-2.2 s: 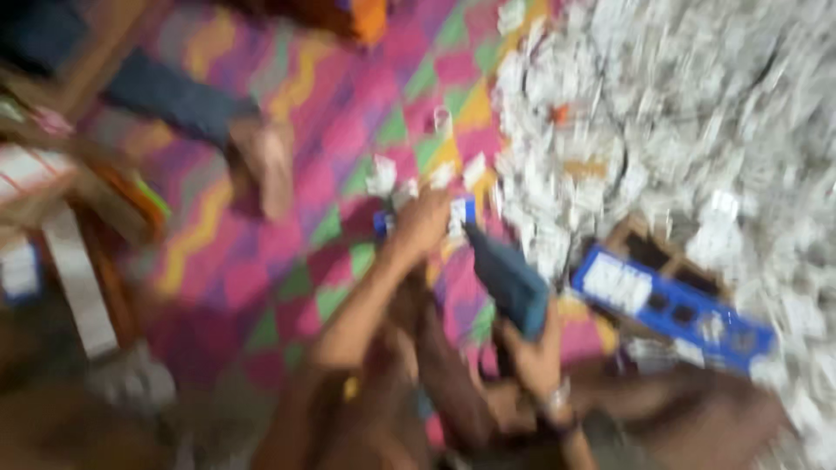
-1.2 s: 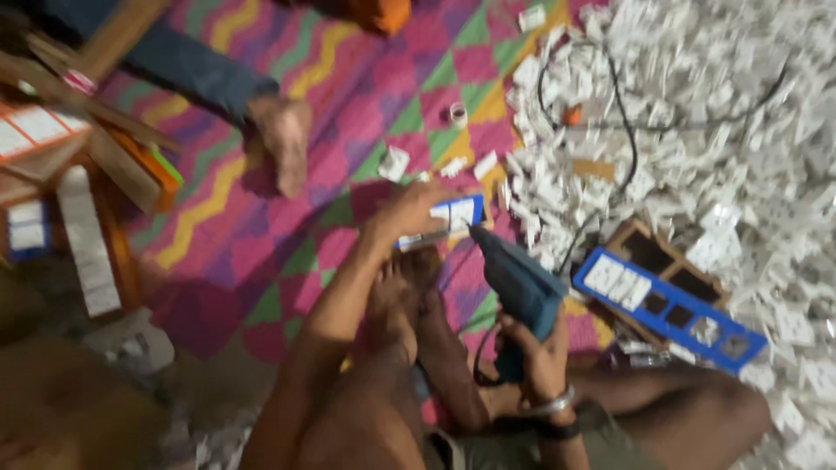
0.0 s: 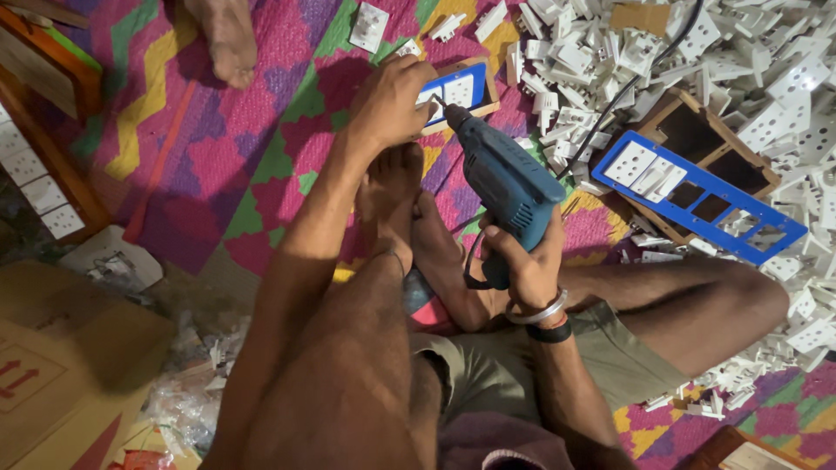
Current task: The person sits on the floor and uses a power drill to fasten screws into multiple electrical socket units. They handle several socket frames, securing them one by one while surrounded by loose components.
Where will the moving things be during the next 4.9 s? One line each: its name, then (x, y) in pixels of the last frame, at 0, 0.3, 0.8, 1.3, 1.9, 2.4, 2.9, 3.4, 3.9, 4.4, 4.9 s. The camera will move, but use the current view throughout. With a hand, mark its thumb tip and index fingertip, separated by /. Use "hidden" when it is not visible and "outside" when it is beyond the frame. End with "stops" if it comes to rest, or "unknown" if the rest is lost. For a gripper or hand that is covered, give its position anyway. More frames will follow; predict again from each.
teal power drill: (512, 185) (508, 181) (502, 187) (498, 184) (491, 180) (496, 184) (487, 185) (484, 184) (468, 188) (574, 225) (572, 230)
short blue socket panel: (441, 97) (444, 93) (441, 96) (438, 94) (439, 92) (434, 101) (436, 102) (434, 103) (437, 101) (423, 85) (427, 79)
short wooden socket box: (475, 107) (474, 106) (471, 111) (470, 108) (470, 109) (467, 117) (467, 117) (466, 119) (467, 118) (459, 109) hidden
left hand: (431, 105)/(430, 81) (430, 103)/(429, 81) (414, 111)/(430, 77) (422, 112)/(418, 79) (417, 110)/(415, 80) (405, 110)/(418, 82) (401, 117)/(397, 95) (400, 118)/(396, 97) (394, 113)/(396, 92) (390, 102)/(387, 92) (423, 132)/(392, 60)
right hand: (492, 229)/(516, 192) (489, 226)/(512, 190) (484, 234)/(507, 198) (479, 234)/(504, 196) (474, 230)/(503, 186) (476, 230)/(505, 193) (473, 234)/(496, 198) (471, 235)/(495, 196) (459, 238)/(497, 170) (569, 267)/(557, 243) (571, 269)/(549, 259)

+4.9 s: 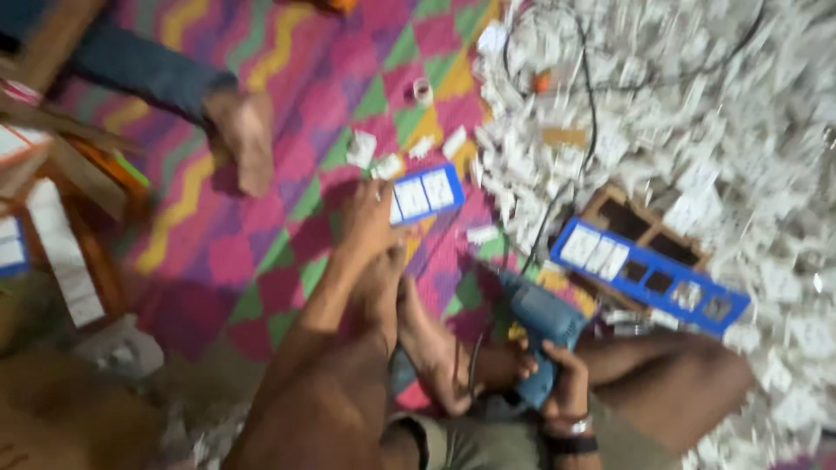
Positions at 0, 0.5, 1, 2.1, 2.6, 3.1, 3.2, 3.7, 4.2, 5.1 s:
teal power drill: (543, 313) (535, 286) (535, 276) (522, 298) (521, 312) (515, 274) (518, 270) (501, 267) (501, 257) (480, 275)
short blue socket panel: (415, 197) (407, 190) (405, 178) hidden hidden hidden hidden hidden hidden hidden
left hand: (413, 235)/(389, 185) (396, 221)/(385, 164) (389, 213)/(376, 165) unknown
right hand: (547, 348)/(528, 342) (540, 316)/(519, 310) (540, 307)/(518, 306) (523, 287)/(503, 283) (522, 294)/(503, 288) (530, 298)/(510, 294) (531, 297)/(513, 290) (520, 294)/(503, 286) (524, 289)/(519, 269) (602, 351)/(615, 340)

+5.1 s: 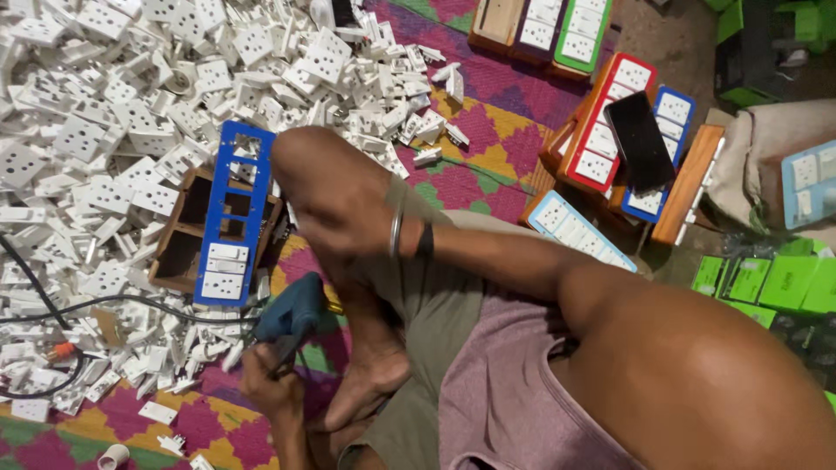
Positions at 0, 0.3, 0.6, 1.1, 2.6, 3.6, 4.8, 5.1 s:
teal power drill: (290, 317) (291, 307) (279, 312) (283, 298) (293, 263) (299, 267) stops
long red socket panel: (607, 124) (607, 124) (607, 124) (607, 124) (607, 124) (607, 124) (575, 102) (622, 112)
long orange wooden socket box: (583, 120) (583, 120) (583, 120) (583, 120) (583, 120) (583, 120) (549, 98) (593, 105)
left hand: (263, 344)/(269, 349) (256, 333)/(268, 339) (242, 338)/(259, 337) (246, 317)/(264, 319) (308, 297)/(318, 295) (343, 322)/(342, 320) (342, 327)/(337, 319) (334, 322)/(329, 310)
right hand: (304, 234)/(296, 210) (260, 107)/(255, 130) (281, 106)/(260, 133) (448, 174)/(449, 161) (468, 123)/(472, 132) (627, 100)/(647, 90) (574, 74)/(590, 80) (612, 88)/(638, 56)

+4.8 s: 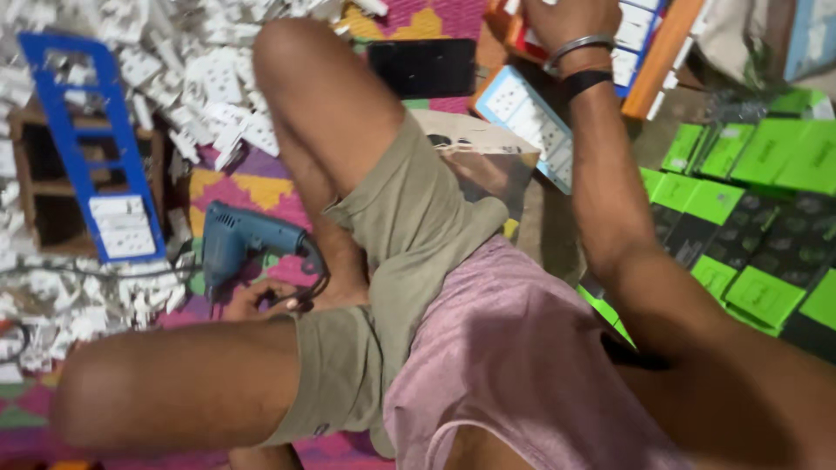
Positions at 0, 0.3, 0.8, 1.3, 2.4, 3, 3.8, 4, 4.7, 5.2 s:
teal power drill: (238, 239) (238, 239) (238, 239) (215, 252) (212, 248) (188, 325) (187, 328) (187, 328) (196, 330) (203, 344)
long red socket panel: (533, 31) (562, 62) outside outside outside outside outside outside outside outside
long orange wooden socket box: (504, 23) (535, 46) outside hidden outside outside outside outside outside outside
left hand: (276, 295)/(272, 286) (260, 294)/(256, 281) (49, 413)/(43, 382) outside (132, 439)/outside (110, 436)/(93, 455) (104, 435)/(114, 442) (114, 429)/(125, 439) (125, 445)/(91, 453) (127, 450)/(98, 456)
right hand: outside (569, 16)/outside (126, 438)/(47, 378) (212, 318)/(194, 265) (186, 334)/(179, 312) (172, 432)/(109, 383) (164, 436)/(112, 378) (166, 428)/(112, 377) (175, 431)/(119, 381) (183, 436)/(134, 383)

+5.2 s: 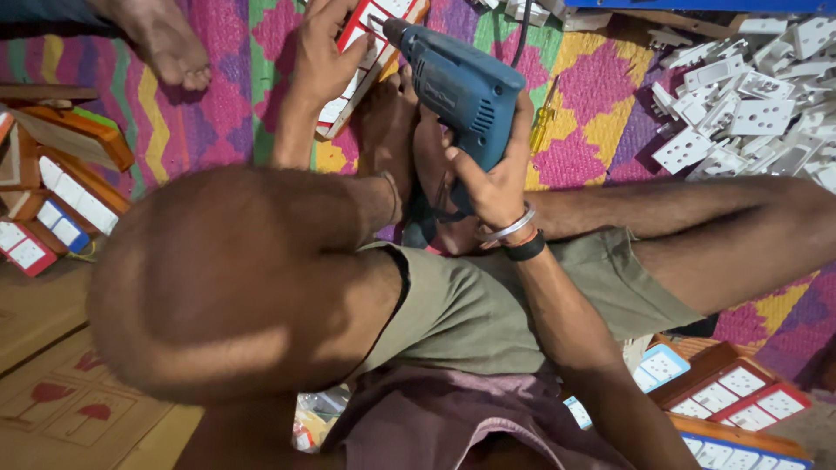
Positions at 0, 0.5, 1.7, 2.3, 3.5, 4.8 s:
teal power drill: (464, 86) (468, 83) (449, 96) (453, 96) (438, 101) (432, 110)
long red socket panel: (361, 52) (365, 49) (374, 32) (370, 31) (360, 40) (364, 44)
long orange wooden socket box: (366, 86) (369, 85) (410, 25) (410, 24) (398, 36) (401, 39)
left hand: (367, 36)/(364, 5) (370, 38)/outside (361, 47)/(359, 19) (357, 72)/(351, 14) (345, 68)/(338, 29) (356, 67)/(346, 49)
right hand: (453, 153)/(510, 84) (455, 145)/(512, 77) (447, 161)/(500, 94) (446, 158)/(500, 88) (437, 158)/(483, 89) (434, 169)/(477, 96)

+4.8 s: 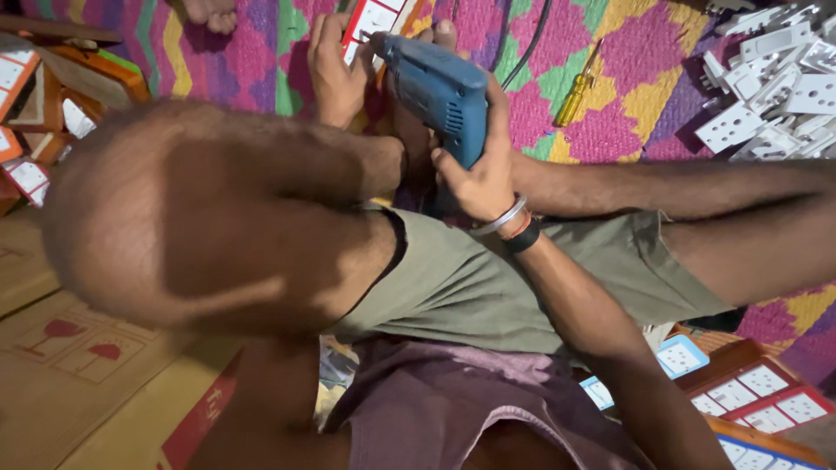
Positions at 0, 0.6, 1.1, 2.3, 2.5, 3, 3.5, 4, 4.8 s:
teal power drill: (438, 89) (428, 101) (422, 103) (435, 93) (532, 56) (556, 41) (570, 37) (558, 50) (512, 7)
long red socket panel: (374, 22) (367, 29) (367, 25) (357, 22) (350, 27) outside outside outside (368, 6)
long orange wooden socket box: (409, 16) (401, 27) (404, 25) (400, 29) (387, 45) (394, 31) (401, 16) stops
left hand: (365, 46)/(355, 27) (345, 61)/(340, 44) (349, 62)/(340, 47) (341, 68)/(328, 50) (342, 72)/(320, 55) unknown
right hand: (439, 151)/(485, 75) (435, 161)/(476, 81) (428, 162)/(466, 84) (443, 148)/(488, 65) (512, 122)/(577, 41) (536, 107)/(613, 24) (546, 97)/(621, 26) (539, 113)/(611, 32) (500, 84)/outside

